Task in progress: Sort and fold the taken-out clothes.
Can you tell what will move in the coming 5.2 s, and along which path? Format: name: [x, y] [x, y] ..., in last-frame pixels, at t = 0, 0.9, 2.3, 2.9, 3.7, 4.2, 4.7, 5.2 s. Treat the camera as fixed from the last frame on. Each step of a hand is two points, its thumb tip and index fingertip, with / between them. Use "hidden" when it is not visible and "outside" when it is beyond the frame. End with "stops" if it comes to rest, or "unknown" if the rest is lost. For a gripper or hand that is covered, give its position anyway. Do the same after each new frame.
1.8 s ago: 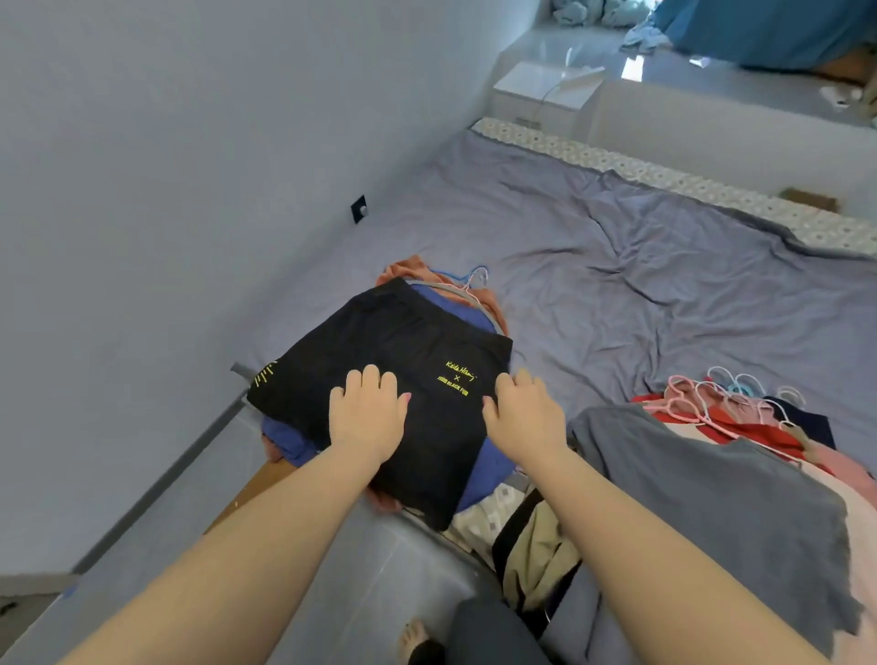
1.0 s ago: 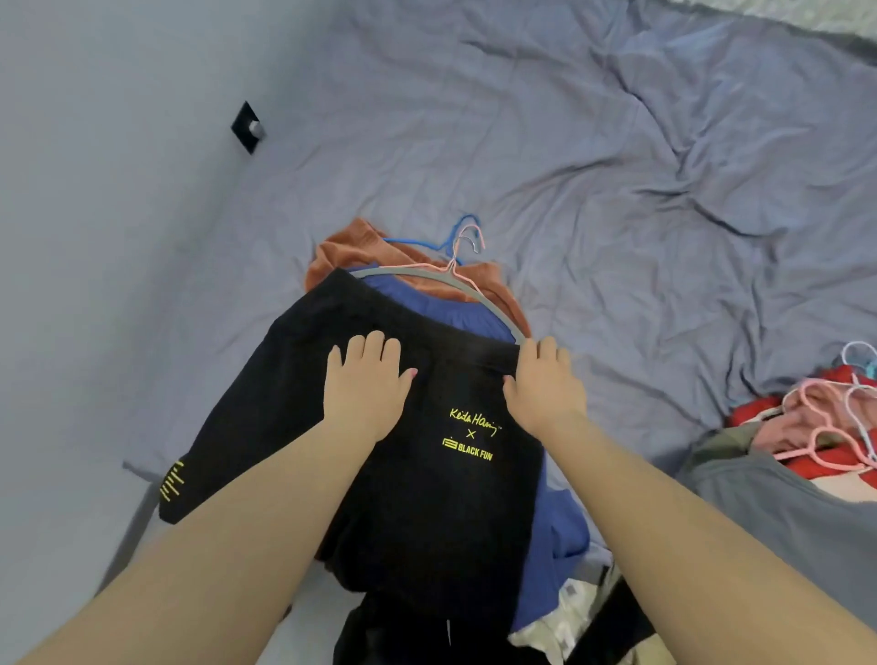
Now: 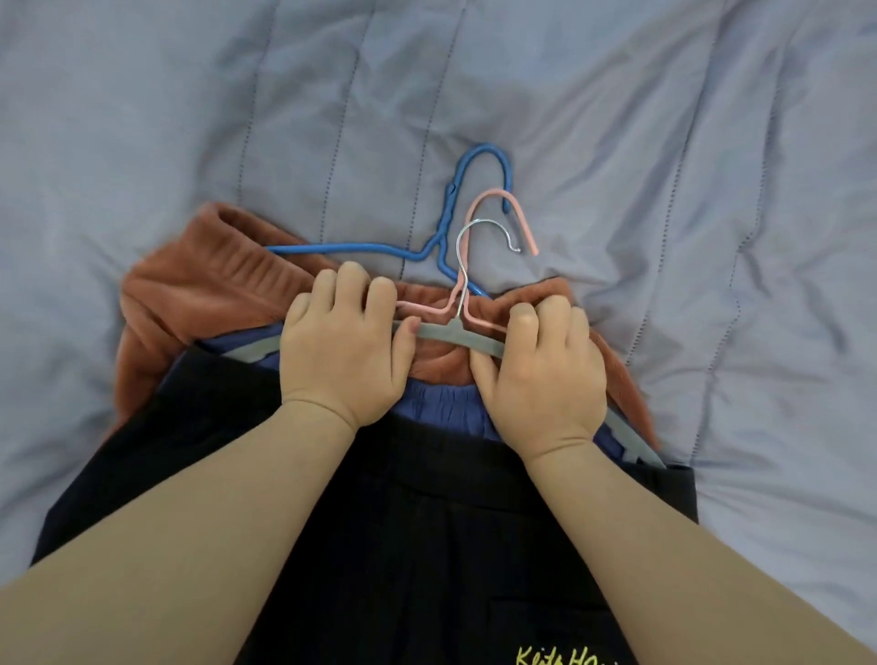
black and blue shorts on hangers: [425, 535] outside hidden hidden hidden hidden hidden hidden
right hand: [483, 326]/[522, 323] outside unknown

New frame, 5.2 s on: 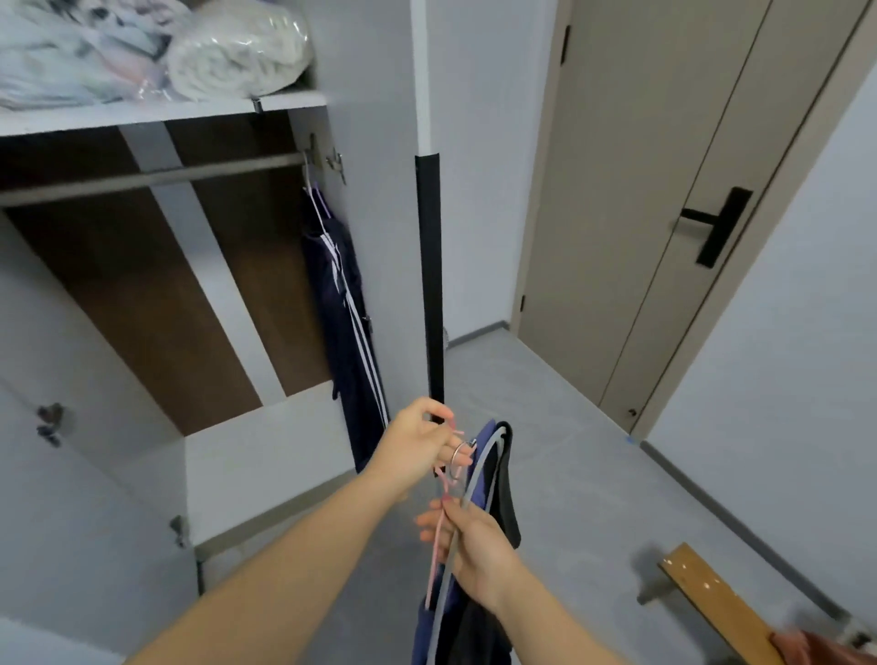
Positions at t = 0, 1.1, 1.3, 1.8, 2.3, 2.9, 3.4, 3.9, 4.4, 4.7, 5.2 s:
black and blue shorts on hangers: [469, 610] [155, 551] [175, 482] [231, 366] [230, 291] [246, 259] [247, 264] [231, 280] [241, 278] [245, 275] [237, 281]
left hand: [443, 430]/[452, 424] [152, 429]/[143, 438] [152, 388]/[166, 398] [181, 270]/[198, 288] [233, 236]/[244, 246] [242, 211]/[242, 196] [225, 221]/[227, 203] [194, 219]/[201, 209] [186, 214]/[190, 209] [188, 220]/[201, 220] [203, 230]/[215, 230]
right hand: [444, 500]/[429, 509] [179, 499]/[160, 505] [193, 440]/[180, 445] [216, 331]/[207, 335] [235, 237]/[225, 242] [238, 183]/[235, 202] [216, 193]/[212, 205] [231, 205]/[226, 213] [221, 208]/[218, 207] [221, 193]/[217, 197] [226, 220]/[227, 232]

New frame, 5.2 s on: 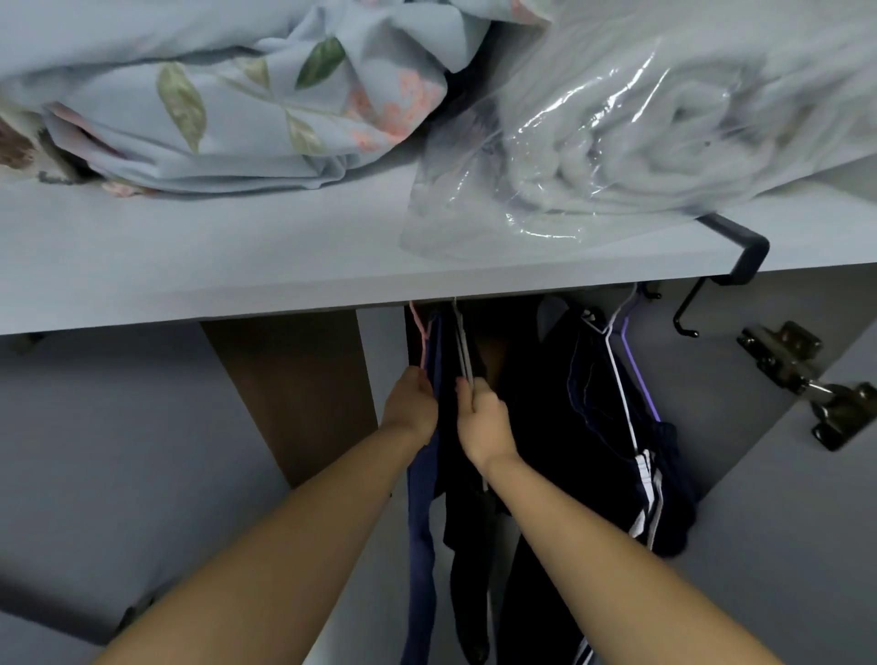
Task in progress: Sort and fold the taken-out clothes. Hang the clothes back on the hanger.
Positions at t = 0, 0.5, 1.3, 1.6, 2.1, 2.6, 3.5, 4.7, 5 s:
black and blue shorts on hangers: [459, 514] [566, 538] [616, 525] [629, 529] [625, 529] [581, 511] [581, 523] hidden hidden
left hand: [420, 387]/[437, 388] [552, 379]/[554, 377] [618, 368]/[609, 381] [625, 369]/[627, 379] [618, 363]/[624, 379] [589, 371]/[604, 362] [711, 583]/[705, 586] unknown
right hand: [463, 381]/[455, 395] [585, 368]/[576, 394] [625, 361]/[606, 381] [627, 396]/[624, 378] [628, 410]/[635, 354] [641, 415]/[643, 354] outside unknown

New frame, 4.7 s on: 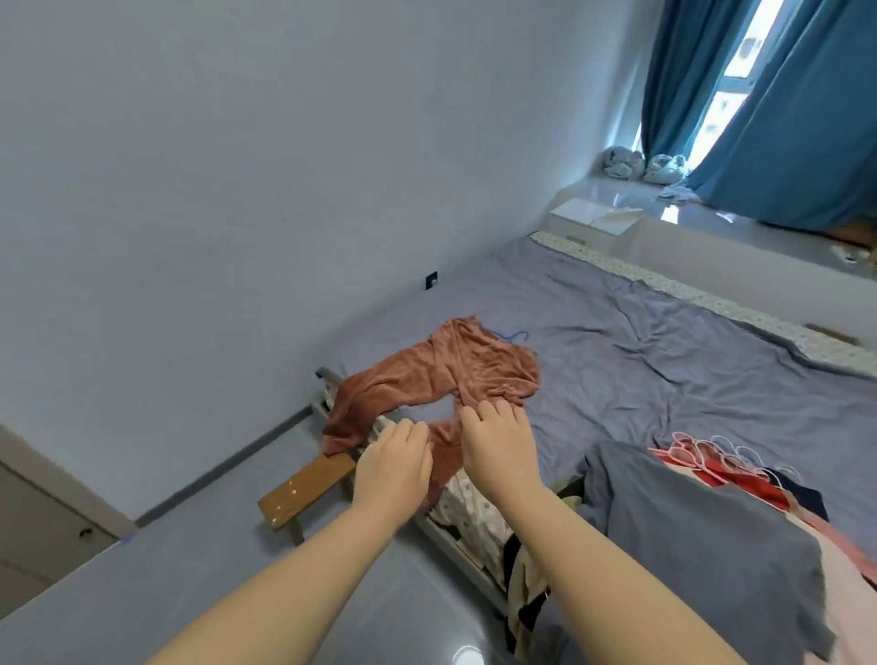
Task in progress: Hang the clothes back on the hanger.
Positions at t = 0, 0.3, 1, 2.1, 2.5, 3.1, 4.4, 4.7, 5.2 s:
rust velvet pants on blue hanger: [445, 377] [445, 377] [445, 377] [472, 395] [474, 393] [471, 369] [421, 192] [369, 258] [315, 368]
left hand: [426, 449]/[417, 453] [427, 389]/[424, 387] [445, 318]/[442, 307] [492, 343]/[482, 333] [492, 342]/[482, 334] [472, 306]/[460, 330] [396, 88]/[371, 110] [311, 127]/[292, 151] [248, 272]/[275, 272]
right hand: [482, 437]/[477, 437] [498, 407]/[496, 401] [510, 335]/[512, 331] [496, 349]/[515, 355] [498, 349]/[515, 354] [480, 319]/[499, 337] [419, 124]/[447, 106] [353, 163]/[368, 149] [254, 273]/[243, 257]

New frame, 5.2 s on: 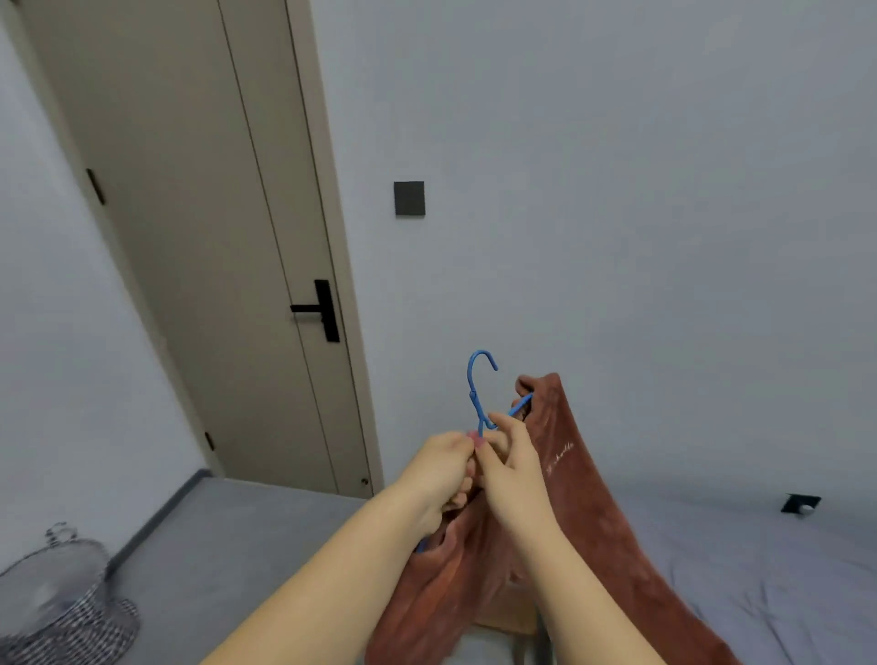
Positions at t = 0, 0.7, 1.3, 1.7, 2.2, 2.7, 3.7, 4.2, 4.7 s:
rust velvet pants on blue hanger: [500, 548] outside outside outside hidden hidden outside outside outside
left hand: [472, 434]/[489, 452] outside outside outside unknown
right hand: [475, 440]/[478, 418] outside outside outside unknown

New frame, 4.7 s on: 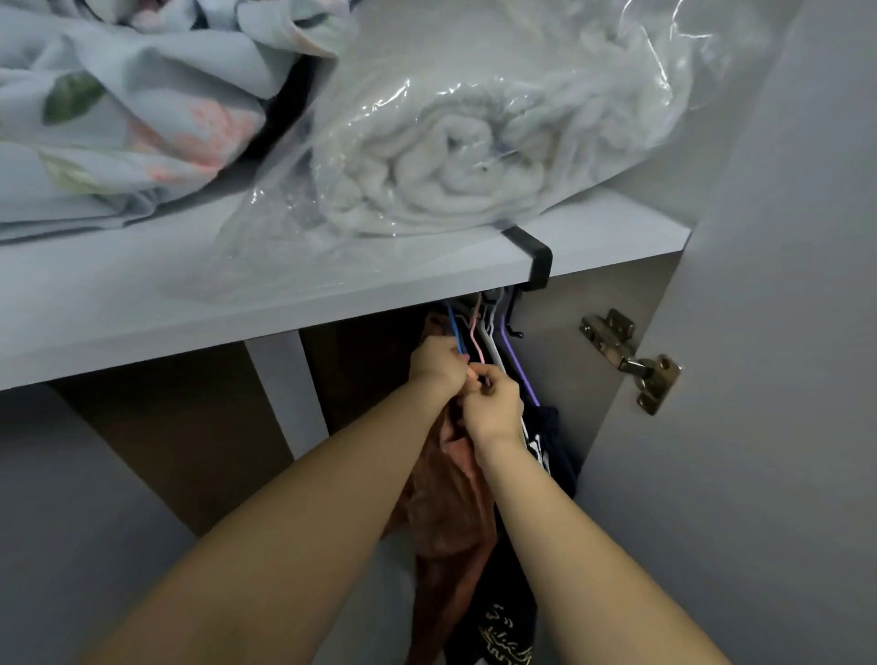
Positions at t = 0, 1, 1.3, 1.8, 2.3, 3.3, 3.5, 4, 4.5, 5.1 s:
rust velvet pants on blue hanger: [449, 521] [471, 542] [447, 479] [447, 479] hidden hidden hidden hidden hidden hidden
left hand: [460, 358]/[458, 359] [535, 433]/[522, 437] [569, 569]/[546, 571] unknown
right hand: [463, 375]/[457, 371] [563, 477]/[557, 485] [636, 599]/[634, 610] unknown

